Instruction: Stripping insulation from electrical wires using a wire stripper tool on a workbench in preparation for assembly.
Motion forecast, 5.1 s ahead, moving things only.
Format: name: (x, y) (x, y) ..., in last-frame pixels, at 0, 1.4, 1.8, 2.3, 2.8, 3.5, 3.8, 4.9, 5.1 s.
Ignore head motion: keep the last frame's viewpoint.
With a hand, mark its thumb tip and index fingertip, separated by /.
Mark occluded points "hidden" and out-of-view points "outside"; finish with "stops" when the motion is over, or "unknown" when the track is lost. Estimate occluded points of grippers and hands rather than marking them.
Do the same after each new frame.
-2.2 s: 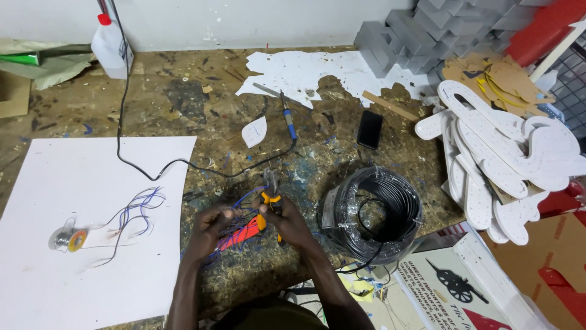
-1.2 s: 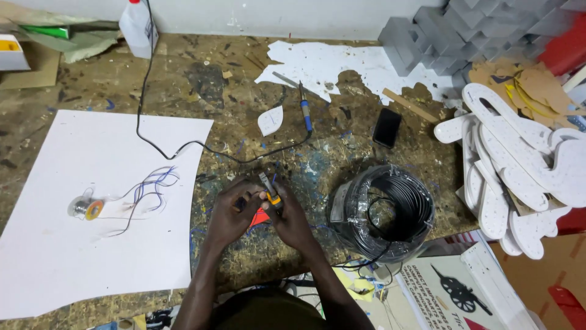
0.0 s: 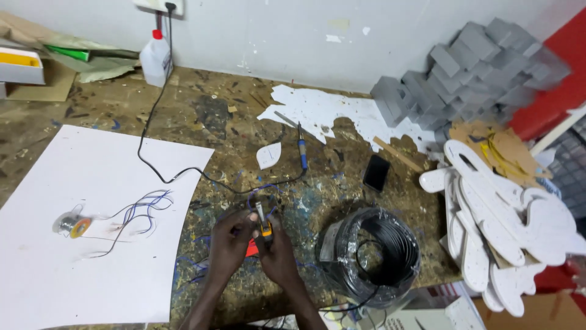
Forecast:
orange-handled wire stripper pliers: (266, 228) (300, 227) (299, 238) (278, 242) (297, 260) (301, 261) (303, 253) (349, 274) (371, 265)
coil of black cable: (370, 256) (370, 256) (370, 256) (370, 256) (370, 256) (370, 256) (370, 256) (390, 249) (408, 243)
short blue wire: (259, 190) (218, 186) (237, 188) (231, 188) hidden hidden hidden hidden hidden
left hand: (255, 216)/(258, 224) (218, 197)/(228, 198) (234, 203)/(243, 205) (230, 203)/(239, 204) (309, 195)/(301, 212) (280, 183)/(282, 182) (257, 182)/(255, 178) (338, 256)/(339, 256) (356, 250)/(357, 254)
right hand: (255, 232)/(260, 216) (283, 229)/(297, 220) (290, 235)/(295, 229) (274, 249)/(281, 226) (289, 255)/(294, 246) (292, 254)/(296, 248) (295, 248)/(291, 246) (341, 263)/(346, 264) (362, 256)/(368, 259)

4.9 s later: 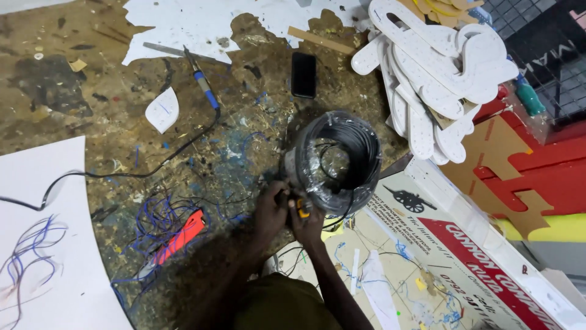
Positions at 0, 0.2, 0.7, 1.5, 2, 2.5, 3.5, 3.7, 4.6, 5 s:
orange-handled wire stripper pliers: (301, 208) (323, 184) (288, 180) (230, 206) (209, 190) (216, 241) (215, 204) (219, 200) (200, 219) (196, 223)
coil of black cable: (334, 163) (352, 145) (355, 141) stops
red utility knife: (179, 239) (179, 239) (179, 239) (131, 256) (124, 256) stops
tangle of blue and black wires: (162, 225) (162, 225) (162, 225) (109, 247) stops
left hand: (286, 193)/(287, 193) (301, 181)/(304, 183) (246, 191)/(251, 181) (158, 189)/(163, 186) (213, 226)/(215, 220) (173, 201)/(182, 207) (188, 197)/(193, 193) (194, 203)/(196, 196) (191, 238)/(195, 238) (175, 251)/(182, 248)
right hand: (290, 201)/(296, 199) (311, 179)/(318, 179) (280, 185)/(283, 198) (228, 216)/(225, 202) (208, 200)/(203, 190) (216, 255)/(212, 228) (207, 209)/(207, 206) (215, 207)/(210, 200) (182, 231)/(183, 212) (176, 233)/(180, 207)

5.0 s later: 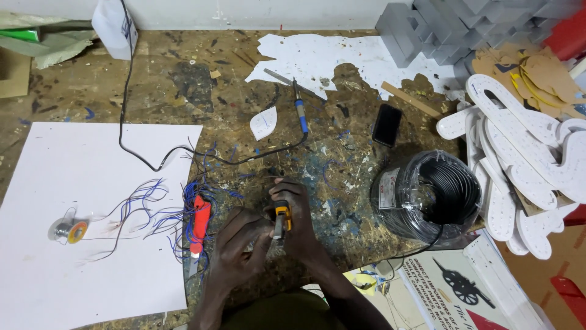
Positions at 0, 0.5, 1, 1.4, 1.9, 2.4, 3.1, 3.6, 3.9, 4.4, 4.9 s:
orange-handled wire stripper pliers: (282, 216) (281, 217) (275, 204) (297, 203) (286, 212) (281, 219) (278, 218) (271, 211) (257, 197) (318, 216) (306, 223)
left hand: (268, 231)/(272, 231) (259, 220)/(264, 229) (251, 181)/(263, 185) (204, 176)/(215, 180) (251, 190)/(257, 189) (252, 214)/(250, 226) (232, 202)/(233, 205) (256, 206)/(264, 213) (242, 181)/(247, 185) (289, 168)/(295, 174) (271, 194)/(276, 190)
right hand: (264, 218)/(273, 199) (268, 211)/(271, 200) (266, 210)/(262, 202) (288, 195)/(294, 197) (278, 218)/(278, 203) (276, 229)/(273, 205) (270, 225)/(264, 206) (256, 226)/(251, 218) (249, 206)/(253, 191) (307, 215)/(317, 205) (292, 219)/(298, 216)

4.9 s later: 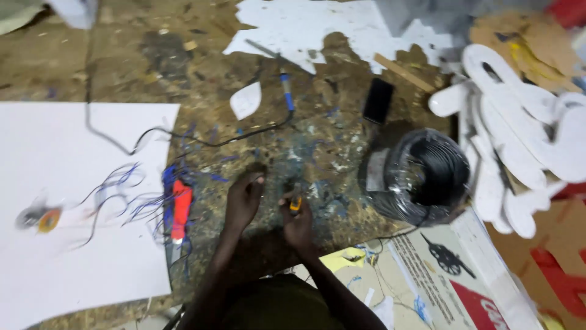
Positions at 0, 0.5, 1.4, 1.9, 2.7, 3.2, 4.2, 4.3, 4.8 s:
orange-handled wire stripper pliers: (296, 204) (253, 212) (254, 196) (269, 195) (265, 192) (254, 195) (279, 194) (281, 195) (287, 195)
left hand: (258, 176)/(264, 171) (193, 181)/(202, 170) (226, 178)/(231, 174) (255, 202)/(263, 198) (242, 194)/(248, 201) (230, 172)/(239, 176) (240, 183)/(250, 179) (237, 184)/(250, 182) (238, 191)/(250, 185)
right hand: (281, 200)/(287, 196) (242, 231)/(239, 207) (244, 202)/(248, 197) (255, 201)/(264, 176) (256, 194)/(263, 180) (237, 201)/(236, 196) (271, 203)/(269, 181) (270, 206)/(269, 183) (273, 198)/(275, 186)

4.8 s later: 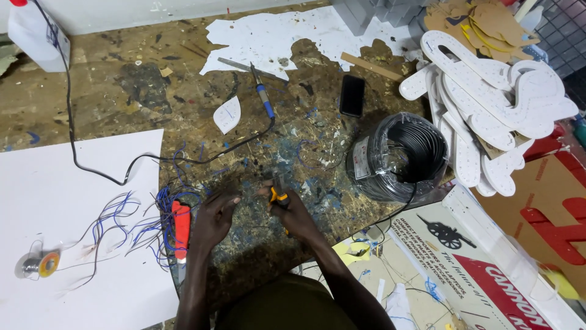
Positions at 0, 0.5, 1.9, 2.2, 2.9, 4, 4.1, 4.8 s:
orange-handled wire stripper pliers: (277, 196) (283, 189) (232, 202) (246, 190) (244, 214) (249, 207) stops
short black wire: (252, 195) (255, 199) (177, 170) (130, 159) hidden hidden hidden hidden
left hand: (230, 201)/(242, 193) (238, 201)/(247, 195) (201, 187)/(211, 192) (166, 168)/(179, 175) (302, 179)/(301, 166) (214, 217)/(214, 211) (218, 214)/(217, 214) (238, 206)/(238, 203)
right hand: (265, 201)/(265, 190) (271, 191)/(270, 187) (219, 207)/(222, 206) (228, 186)/(231, 187) (253, 200)/(257, 196) (237, 202)/(237, 202) (232, 205)/(233, 207) (241, 217)/(237, 199)

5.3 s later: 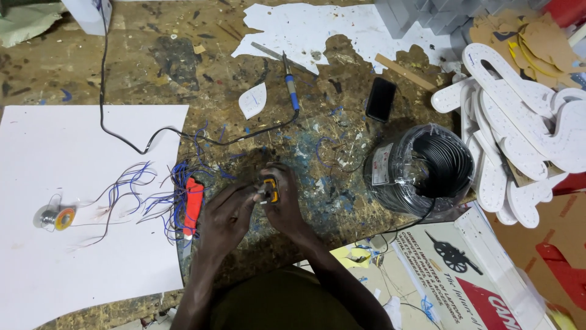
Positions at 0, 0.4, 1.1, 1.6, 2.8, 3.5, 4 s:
orange-handled wire stripper pliers: (270, 190) (272, 193) (270, 195) (255, 185) (264, 185) (263, 178) (260, 179)
left hand: (252, 194)/(261, 190) (257, 202)/(263, 197) (259, 199)/(261, 213) (224, 167)/(224, 182) (228, 168)/(231, 168) (246, 184)/(240, 187) (237, 188)/(236, 191)
right hand: (253, 192)/(262, 171) (263, 187)/(267, 175) (259, 193)/(264, 190) (241, 181)/(242, 179) (257, 193)/(263, 168) (273, 185)/(268, 154) (267, 187)/(265, 160)

